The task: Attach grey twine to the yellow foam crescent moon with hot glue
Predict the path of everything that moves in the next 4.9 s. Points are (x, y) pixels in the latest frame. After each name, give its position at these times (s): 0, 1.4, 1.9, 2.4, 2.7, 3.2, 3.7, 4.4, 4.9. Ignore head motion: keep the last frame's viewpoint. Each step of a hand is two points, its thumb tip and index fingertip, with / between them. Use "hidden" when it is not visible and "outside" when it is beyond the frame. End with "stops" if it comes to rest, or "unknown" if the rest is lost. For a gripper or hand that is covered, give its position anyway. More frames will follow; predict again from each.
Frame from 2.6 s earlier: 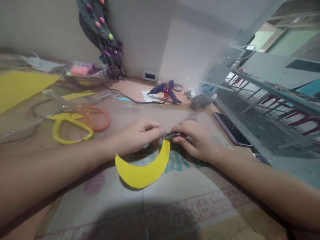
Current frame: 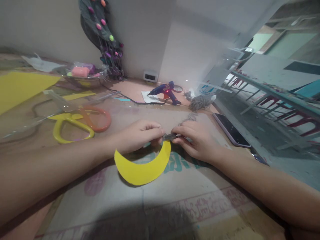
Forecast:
yellow foam crescent moon: (145, 174) (148, 176) (158, 159) (161, 156) (161, 155) (162, 156) (161, 155) (163, 157) (160, 159)
small metal thread snips: (173, 137) (173, 136) (177, 134) (178, 134) (179, 134) (180, 133) stops
left hand: (167, 133)/(159, 145) (167, 133)/(160, 145) (162, 121)/(159, 133) (167, 126)/(164, 131) (165, 126)/(164, 129) (166, 127)/(164, 130) (163, 129)/(162, 132) (167, 124)/(160, 134) (161, 128)/(161, 134)
right hand: (174, 140)/(172, 135) (175, 139)/(172, 135) (171, 138)/(172, 135) (173, 136)/(176, 140) (173, 136)/(180, 140) (174, 136)/(174, 139) (175, 136)/(173, 139) (174, 133)/(176, 138) (173, 133)/(174, 137)

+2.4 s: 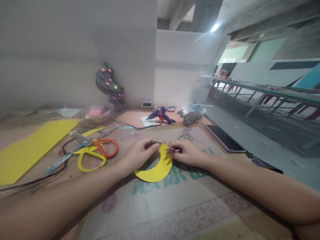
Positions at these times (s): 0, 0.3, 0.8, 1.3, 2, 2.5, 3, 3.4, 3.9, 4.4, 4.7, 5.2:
yellow foam crescent moon: (160, 171) (160, 171) (161, 172) (161, 171) (162, 173) (160, 175) (157, 178) (151, 184) (146, 193) (143, 194) stops
small metal thread snips: (173, 150) (173, 150) (174, 149) (174, 149) (175, 148) (175, 149) (175, 151) (175, 158) (167, 153) (166, 156) stops
left hand: (161, 145)/(160, 149) (160, 145)/(161, 147) (160, 146)/(160, 149) (159, 148)/(159, 151) (161, 144)/(158, 152) (158, 148)/(158, 152) (161, 145)/(158, 155) (160, 147)/(157, 159) (160, 152)/(153, 163) stops
right hand: (168, 153)/(172, 156) (168, 153)/(175, 156) (170, 152)/(171, 155) (170, 152)/(170, 155) (169, 150)/(171, 154) (168, 150)/(170, 153) (169, 153)/(171, 156) (170, 159)/(172, 162) (170, 155)/(166, 152) (168, 158)/(165, 154) stops

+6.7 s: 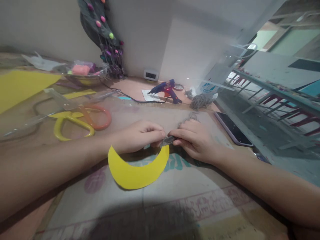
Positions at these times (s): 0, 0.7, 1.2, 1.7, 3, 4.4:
yellow foam crescent moon: (140, 178) (140, 178) (140, 179) (141, 179) (141, 179) (141, 186)

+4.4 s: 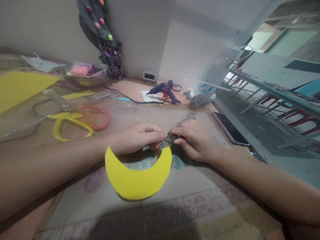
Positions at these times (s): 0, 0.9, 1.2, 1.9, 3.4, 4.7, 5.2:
yellow foam crescent moon: (139, 185) (136, 176) (137, 177) (149, 165) (150, 162) (145, 169) (142, 172)
small metal thread snips: (171, 139) (168, 142) (168, 142) (178, 138) (180, 140) (182, 139) (171, 137)
left hand: (166, 138)/(155, 149) (164, 138)/(154, 148) (164, 139)/(154, 149) (163, 122)/(157, 136) (163, 131)/(158, 140) (165, 128)/(156, 140) (166, 131)/(155, 142)
right hand: (174, 142)/(168, 136) (172, 145)/(167, 138) (172, 145)/(167, 140) (169, 144)/(173, 139) (171, 140)/(174, 144) (174, 149)/(172, 139) (171, 141)/(168, 136)

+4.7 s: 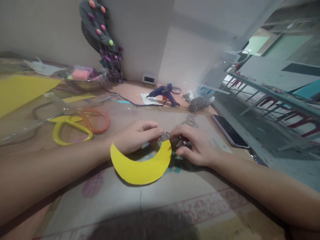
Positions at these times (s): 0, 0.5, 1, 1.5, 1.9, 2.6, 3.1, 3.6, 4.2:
small metal thread snips: (182, 142) (171, 140) (171, 140) (170, 140) (169, 141) (170, 141) (170, 140) (168, 141) (171, 140)
right hand: (174, 152)/(171, 142) (170, 144)/(168, 139) (170, 145)/(168, 139) (170, 144)/(167, 139) (170, 144)/(169, 139) (174, 146)/(168, 138) (173, 143)/(167, 138) (170, 144)/(166, 139) (173, 142)/(169, 137)

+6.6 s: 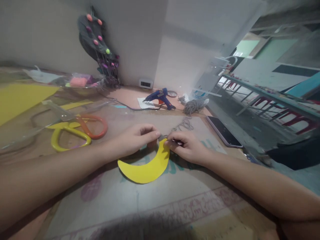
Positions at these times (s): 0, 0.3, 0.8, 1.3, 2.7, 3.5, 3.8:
left hand: (161, 133)/(158, 142) (162, 134)/(157, 142) (161, 136)/(159, 144) (162, 137)/(166, 139) (160, 133)/(157, 145) stops

